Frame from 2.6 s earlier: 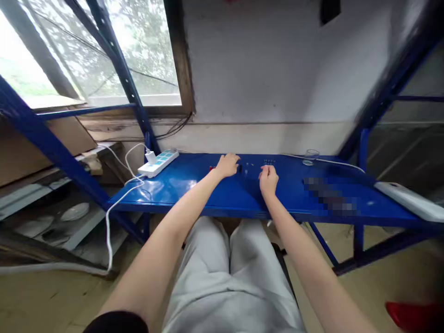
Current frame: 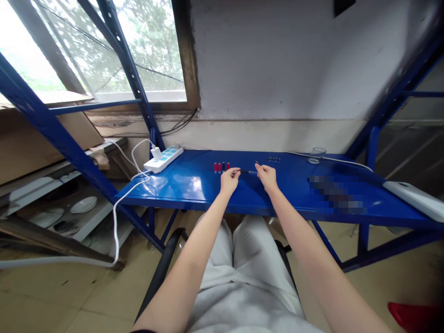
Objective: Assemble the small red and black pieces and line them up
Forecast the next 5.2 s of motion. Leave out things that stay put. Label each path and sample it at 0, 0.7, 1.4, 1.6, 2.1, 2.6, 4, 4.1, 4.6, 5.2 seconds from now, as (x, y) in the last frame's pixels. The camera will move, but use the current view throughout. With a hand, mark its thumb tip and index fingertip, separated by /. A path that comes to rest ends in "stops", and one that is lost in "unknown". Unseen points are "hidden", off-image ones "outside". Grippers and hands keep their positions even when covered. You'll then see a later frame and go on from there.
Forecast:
blue-grip pen barrel: (251, 172) (248, 173) (244, 169) (242, 167) (235, 168) (234, 168) (234, 168) (234, 168) (234, 169) (236, 176)
thin pen refills: (239, 171) (240, 173) (230, 170) (224, 170) hidden hidden hidden hidden hidden (231, 175)
left hand: (239, 172)/(241, 169) (241, 173)/(243, 170) (233, 169)/(232, 164) (225, 169)/(225, 167) (220, 170)/(220, 169) (226, 170)/(227, 172) (226, 172)/(228, 174) (226, 172)/(228, 174) (225, 172)/(227, 174) (235, 173)/(234, 172)
right hand: (257, 165)/(261, 175) (251, 173)/(249, 173) (245, 173)/(245, 169) (240, 169)/(241, 167) (234, 173)/(235, 172) (240, 176)/(241, 173) (243, 177)/(242, 176) (241, 177)/(241, 175) (234, 173)/(235, 173) (239, 177)/(239, 178)

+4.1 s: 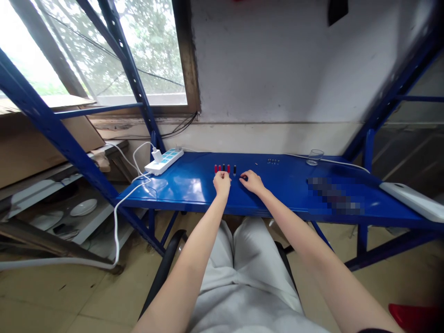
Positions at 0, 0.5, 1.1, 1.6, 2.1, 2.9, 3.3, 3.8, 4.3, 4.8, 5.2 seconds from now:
blue-grip pen barrel: (234, 170) (235, 171) (237, 178) (242, 175) (242, 175) (241, 174) (241, 174) (242, 174) (241, 174) (245, 173) (251, 169)
left hand: (226, 174)/(228, 176) (225, 174)/(227, 175) (235, 175)/(234, 174) (236, 174)/(237, 172) (237, 172)/(238, 171) (236, 171)/(237, 179) (235, 170)/(236, 183) (239, 175)/(238, 174) (236, 170)/(237, 180) stops
right hand: (241, 179)/(241, 177) (234, 175)/(235, 175) (239, 178)/(239, 179) (248, 168)/(245, 176) (247, 168)/(245, 177) (247, 168)/(246, 179) (247, 168)/(246, 179) (247, 168)/(248, 177) (247, 168)/(249, 178) (250, 167)/(252, 178) (259, 163)/(258, 176)

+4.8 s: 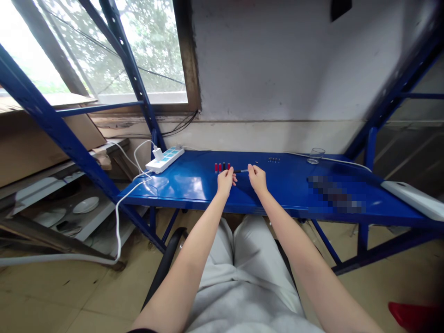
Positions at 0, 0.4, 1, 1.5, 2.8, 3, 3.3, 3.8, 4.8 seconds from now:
thin pen refills: (234, 173) (235, 171) hidden hidden (234, 174) (234, 174) (231, 173) (221, 172) hidden
left hand: (233, 167)/(235, 176) (236, 168)/(236, 175) (236, 168)/(236, 171) (236, 169)/(238, 171) (235, 173)/(240, 175) (235, 173)/(240, 175) (230, 171)/(234, 172) (214, 170)/(220, 170) (232, 168)/(232, 169)
right hand: (251, 165)/(252, 176) (259, 162)/(258, 174) (238, 174)/(240, 177) (237, 175)/(239, 177) (250, 167)/(250, 167) (249, 167)/(250, 167) (253, 170)/(252, 169) (253, 170)/(252, 170) (236, 173)/(234, 172)

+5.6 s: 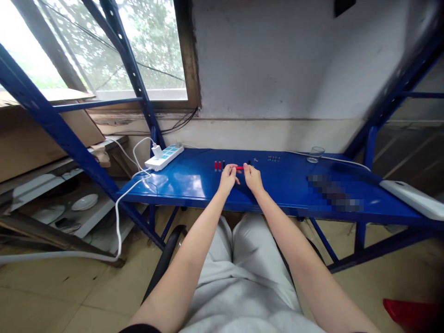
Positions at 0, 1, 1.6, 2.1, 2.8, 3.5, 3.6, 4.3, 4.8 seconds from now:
red-grip pen barrel: (239, 168) (241, 168) (236, 171) (238, 173) (243, 169) (252, 167) stops
right hand: (245, 165)/(245, 175) (247, 164)/(248, 176) (239, 169)/(239, 173) (233, 175)/(234, 177) (240, 171)/(243, 174) (250, 170)/(252, 170) (250, 169)/(251, 169) (249, 170)/(251, 170) (253, 171)/(256, 174)

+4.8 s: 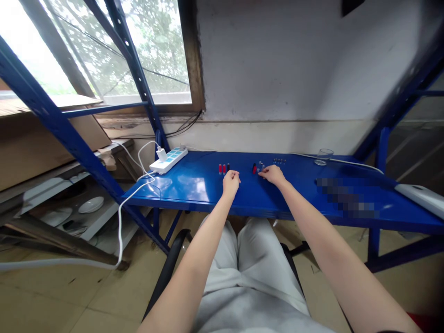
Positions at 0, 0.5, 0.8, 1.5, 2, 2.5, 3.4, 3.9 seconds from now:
black-grip pen barrel: (228, 166) (228, 166) (228, 166) (228, 166) hidden hidden (247, 169) (247, 171)
red-grip pen barrel: (224, 168) (224, 168) (224, 168) (224, 168) (224, 168) (222, 172) (234, 172) hidden
left hand: (237, 174)/(239, 175) (230, 169)/(232, 172) (221, 170)/(224, 172) (238, 178)/(235, 170) (236, 174)/(227, 161) (236, 171)/(237, 166) (227, 167)/(228, 165) (240, 176)/(240, 170)
right hand: (259, 174)/(262, 176) (257, 173)/(260, 174) (257, 174)/(260, 174) (253, 170)/(250, 172) (250, 173)/(248, 176) (250, 173)/(248, 176) (253, 168)/(253, 178) (253, 168)/(253, 178)

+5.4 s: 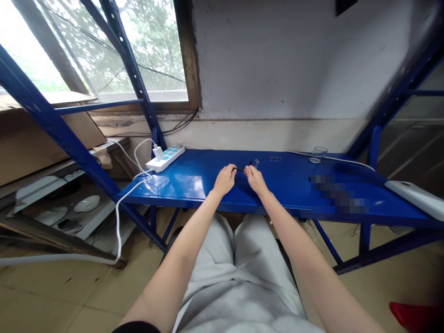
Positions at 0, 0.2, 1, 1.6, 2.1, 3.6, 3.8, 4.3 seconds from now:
left hand: (235, 170)/(238, 169) (234, 170)/(237, 168) (234, 169)/(236, 171) (230, 167)/(232, 174) (232, 167)/(232, 173) (233, 168)/(232, 176) (231, 166)/(229, 178) (231, 169)/(232, 170)

